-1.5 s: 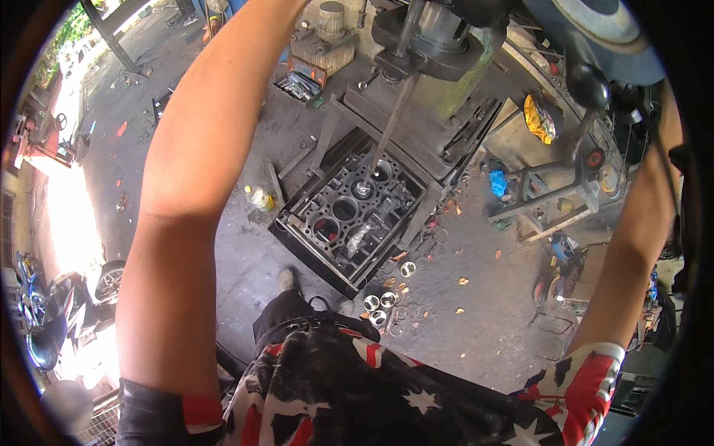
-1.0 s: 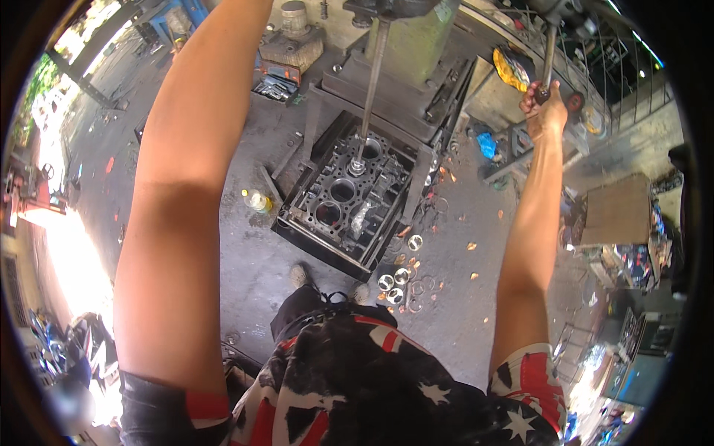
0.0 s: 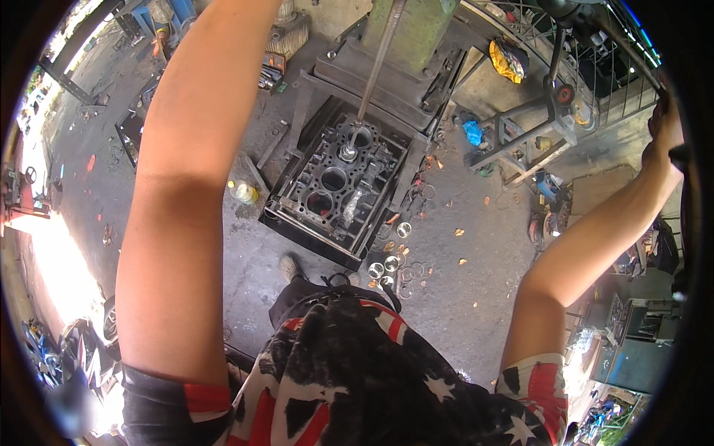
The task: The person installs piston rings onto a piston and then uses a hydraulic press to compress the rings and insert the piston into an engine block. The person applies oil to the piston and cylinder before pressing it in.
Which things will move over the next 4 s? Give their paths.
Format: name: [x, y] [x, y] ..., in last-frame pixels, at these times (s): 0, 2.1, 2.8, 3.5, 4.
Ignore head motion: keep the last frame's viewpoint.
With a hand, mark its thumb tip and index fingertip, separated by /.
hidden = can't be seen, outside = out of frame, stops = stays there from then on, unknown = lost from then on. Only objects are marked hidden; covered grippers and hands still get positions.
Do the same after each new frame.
long steel honing shaft with head: hidden [372, 89] [361, 107] [366, 98] hidden

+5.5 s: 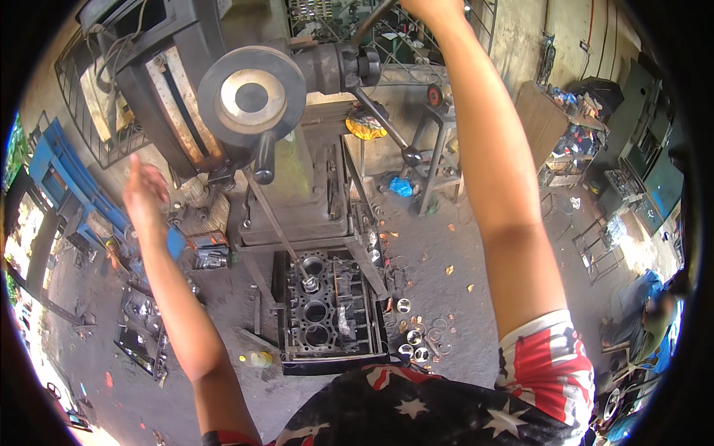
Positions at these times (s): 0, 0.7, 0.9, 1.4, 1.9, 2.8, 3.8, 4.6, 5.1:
three-spoke drill press feed handle: [361, 69] [370, 99] [358, 69] hidden hidden hidden hidden hidden hidden
long steel honing shaft with head: [279, 229] [275, 222] [278, 225] [282, 229] [282, 229] [302, 269] stops
left hand: [135, 156]/[152, 168] [147, 110]/[143, 107] [146, 111]/[143, 110] [252, 431]/[260, 432] [270, 373]/[271, 377] [322, 258]/[329, 275] [320, 259]/[330, 261] [317, 255]/[327, 265] [320, 252]/[334, 262]
right hand: outside outside outside [468, 327]/[474, 335] [389, 293]/[393, 292] [319, 275]/[326, 264] [311, 281]/[321, 263] stops

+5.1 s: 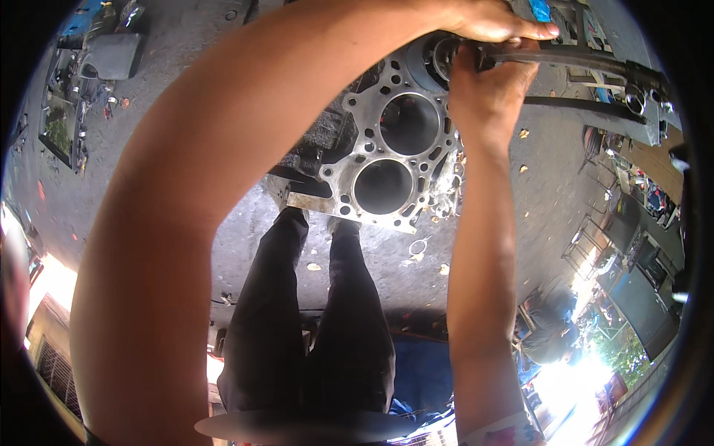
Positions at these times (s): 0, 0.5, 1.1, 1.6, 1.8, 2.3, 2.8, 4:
long steel honing shaft with head: [535, 55] [531, 56] [547, 54] [516, 50] [516, 50] [516, 50] [516, 50] [567, 80]
dark sandpaper sheet: [415, 61] [415, 61] [415, 61] [439, 72] [439, 73] [482, 87] [400, 140] [400, 140]
left hand: [553, 33]/[513, 50] [548, 17]/[509, 48] [551, 16]/[520, 9] [433, 35]/[419, 25] [420, 31]/[411, 21] [441, 29]/outside [324, 142]/[294, 111] unknown
right hand: [460, 48]/[515, 29] [464, 54]/[512, 31] [474, 40]/[500, 16] [468, 68]/[465, 79] [470, 66]/[456, 80] [520, 113]/[506, 117] [497, 164]/[524, 152] [609, 68]/[608, 26]

